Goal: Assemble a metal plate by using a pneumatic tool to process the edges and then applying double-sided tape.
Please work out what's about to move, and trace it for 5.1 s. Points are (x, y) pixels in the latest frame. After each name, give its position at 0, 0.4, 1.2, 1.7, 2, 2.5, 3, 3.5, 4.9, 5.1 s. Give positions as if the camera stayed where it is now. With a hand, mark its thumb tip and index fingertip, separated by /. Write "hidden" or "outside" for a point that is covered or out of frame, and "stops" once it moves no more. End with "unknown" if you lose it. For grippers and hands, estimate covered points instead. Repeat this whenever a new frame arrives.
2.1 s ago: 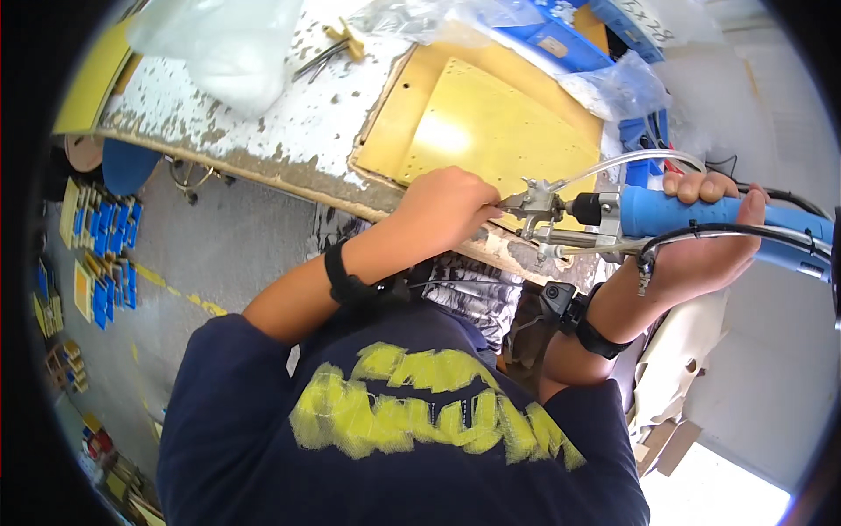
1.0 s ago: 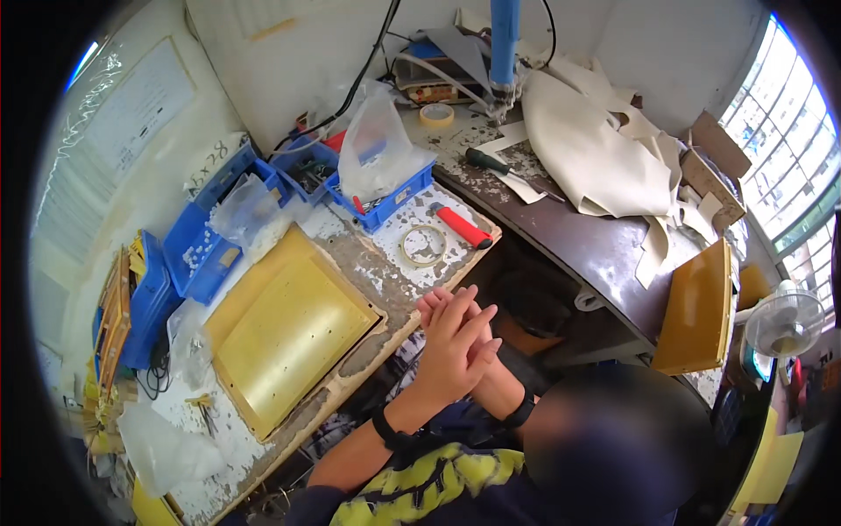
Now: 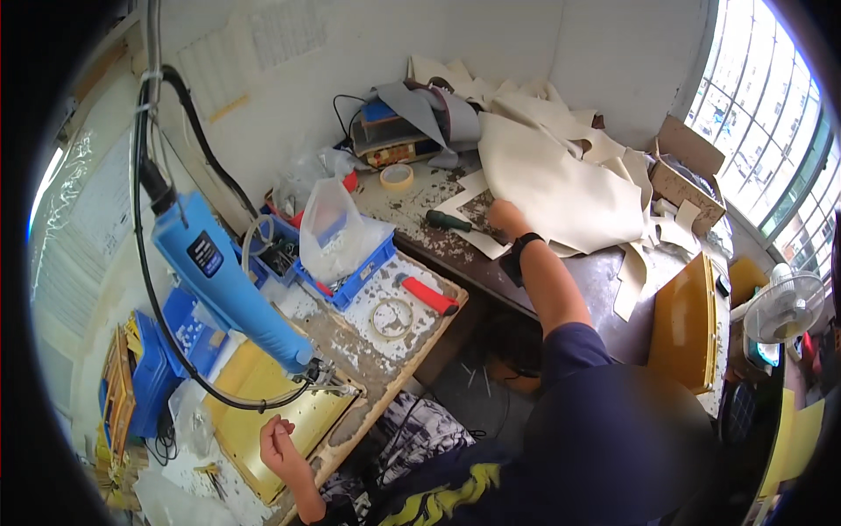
large beige sheet: (562, 184) (586, 181) (581, 198) stops
yellow plate with drilled holes: (279, 418) (279, 418) (279, 418) (290, 407) (285, 411) (267, 403) (216, 422) (275, 469) (311, 418) (312, 425)
left hand: (277, 427)/(279, 418) (269, 437)/(270, 428) (253, 463)/(250, 455) (270, 484)/(253, 477) (276, 492)/(260, 482) (248, 487)/(236, 478) (179, 516)/(165, 515) outside (295, 516)/(278, 495) (290, 515)/(276, 495)
right hand: (489, 211)/(491, 211) (566, 188)/(564, 188) (493, 100)/(497, 107) (412, 364)/(408, 362) (336, 402)/(326, 380) (311, 379)/(303, 360) (242, 382)/(234, 375) (263, 400)/(263, 405) (338, 512)/(326, 500) (341, 509)/(327, 496)

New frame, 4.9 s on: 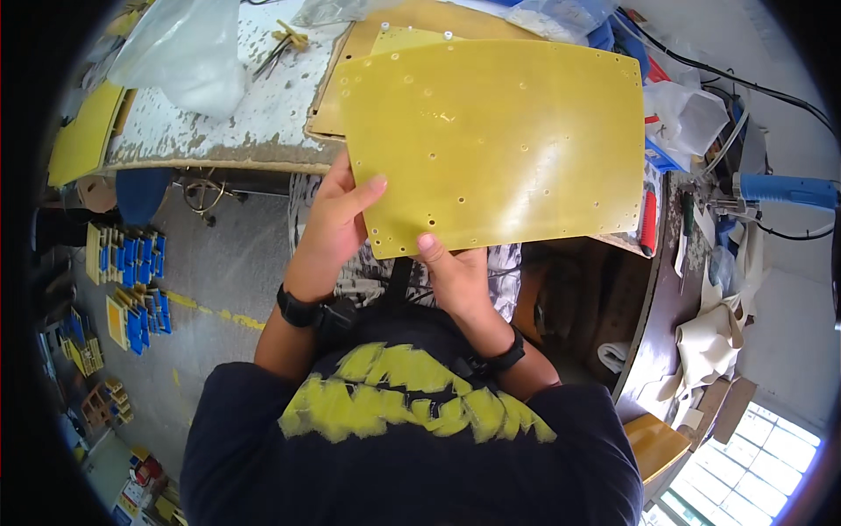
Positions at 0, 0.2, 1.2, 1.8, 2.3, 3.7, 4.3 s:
yellow plate with drilled holes: (497, 142) (486, 145) (515, 193) (542, 235) (539, 234) hidden (514, 234)
yellow plate with white pegs: (418, 38) (418, 38) (418, 38) (460, 88) (477, 82) (483, 63) (481, 50)
left hand: (378, 177)/(387, 136) (372, 168)/(382, 133) (380, 195)/(393, 157) (373, 154)/(348, 100) (404, 126)/(376, 70) (485, 115)/(514, 72) (485, 95)/(508, 39)
right hand: (422, 233)/(420, 207) (432, 237)/(429, 206) (544, 273)/(540, 234) (556, 306)/(558, 277) (554, 305)/(556, 274) unknown

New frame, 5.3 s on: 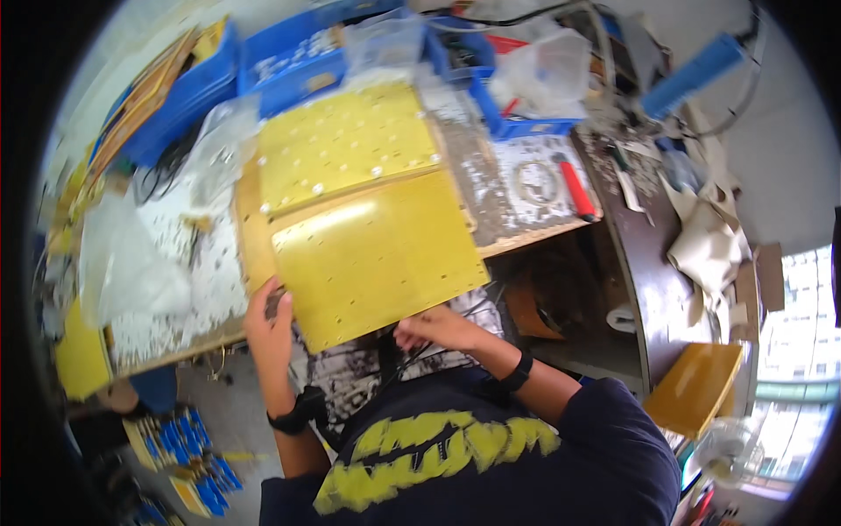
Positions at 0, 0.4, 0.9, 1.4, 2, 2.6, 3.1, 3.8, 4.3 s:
thin double-sided tape roll: (535, 181) (535, 181) (403, 274) (370, 313) (376, 293) (400, 319) (442, 309) (364, 343) (463, 184)
left hand: (285, 298)/(275, 281) (255, 290)/(247, 275) (291, 327)/(286, 294) (362, 330)/(348, 290) (370, 331)/(342, 282) (389, 346)/(367, 314) (407, 342)/(403, 325) (346, 350)/(346, 333) (291, 248)/(286, 250)
right hand: (402, 325)/(399, 335) (540, 214)/(546, 204) (409, 322)/(409, 312) (419, 313)/(404, 284) (419, 301)/(403, 300) (400, 363)/(387, 336) (420, 346)/(414, 320) (388, 373)/(378, 355) (453, 192)/(461, 195)

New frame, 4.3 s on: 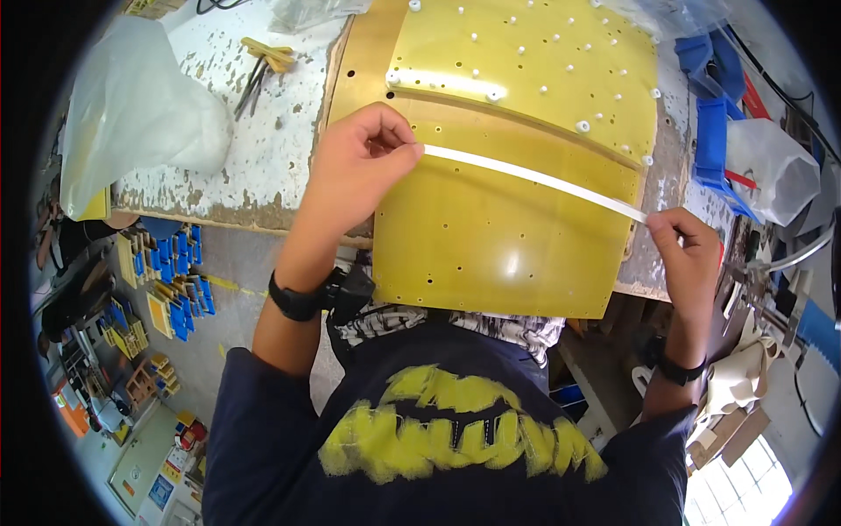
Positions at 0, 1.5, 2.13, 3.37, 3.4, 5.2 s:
thin double-sided tape roll: (668, 230) (693, 187) (677, 206) (596, 309) (583, 312) (414, 355)
left hand: (417, 151)/(407, 148) (555, 243)/(579, 188) (577, 220)/(605, 191) (555, 265)/(565, 240) (543, 273)/(554, 251) (437, 147)/(447, 139)
right hand: (649, 223)/(650, 227) (664, 198)/(661, 202) (655, 221)/(653, 226) (589, 323)/(595, 321) (575, 327)/(582, 324) (422, 365)/(431, 332)

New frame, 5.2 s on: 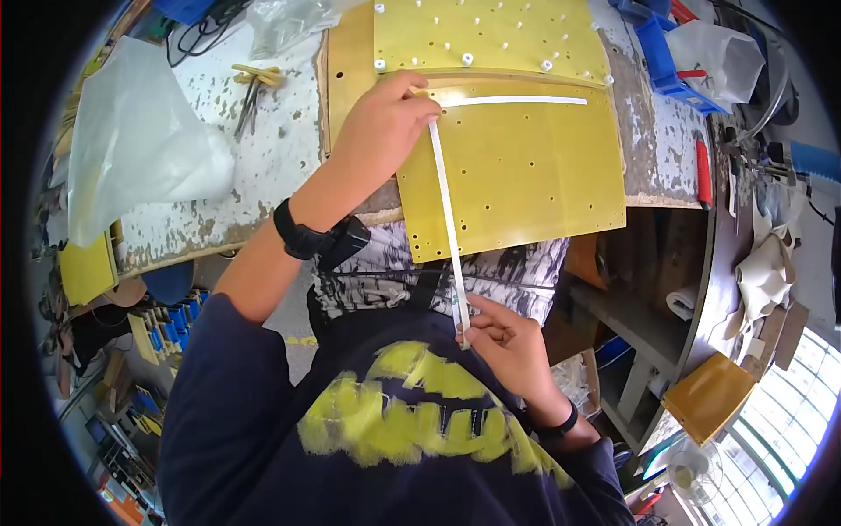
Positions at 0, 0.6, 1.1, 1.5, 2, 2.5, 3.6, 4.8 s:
thin double-sided tape roll: (461, 320) (469, 306) (489, 296) (470, 305) (530, 243) (595, 225) (669, 215) (669, 213)
left hand: (429, 121)/(435, 112) (426, 253)/(451, 225) (425, 253)/(448, 231) (420, 238)/(448, 211) (436, 273)/(451, 256) (455, 229)/(442, 226) (535, 261)/(550, 223) (567, 254)/(593, 225)
right hand: (470, 332)/(469, 299) (470, 322)/(473, 290) (460, 318)/(448, 309) (463, 371)/(452, 359) (551, 274)/(541, 260) (602, 242)/(598, 228) (661, 215)/(671, 215) (661, 225)/(664, 228)

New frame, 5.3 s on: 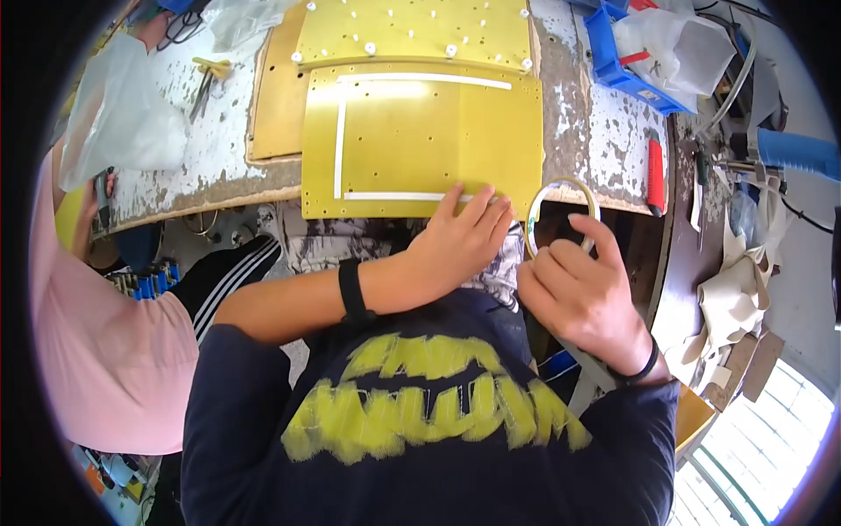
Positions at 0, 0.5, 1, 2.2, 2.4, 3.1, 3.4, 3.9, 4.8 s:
thin double-sided tape roll: (562, 218) (546, 213) (585, 222) (572, 215) (567, 213) (557, 204) (557, 215) (504, 248) (511, 273)
left hand: (487, 234)/(505, 208) (500, 236)/(504, 205) (491, 239)/(500, 221) (510, 200)/(509, 141) (508, 197)/(501, 136) (491, 183)/(505, 157) (486, 171)/(490, 163) (484, 109)/(481, 109) (499, 98)/(499, 89)
right hand: (547, 283)/(546, 277) (541, 278)/(540, 276) (585, 242)/(583, 227) (553, 263)/(544, 253) (555, 263)/(530, 247) (579, 228)/(580, 219) (569, 241)/(570, 234) (514, 274)/(511, 249) (518, 279)/(508, 262)

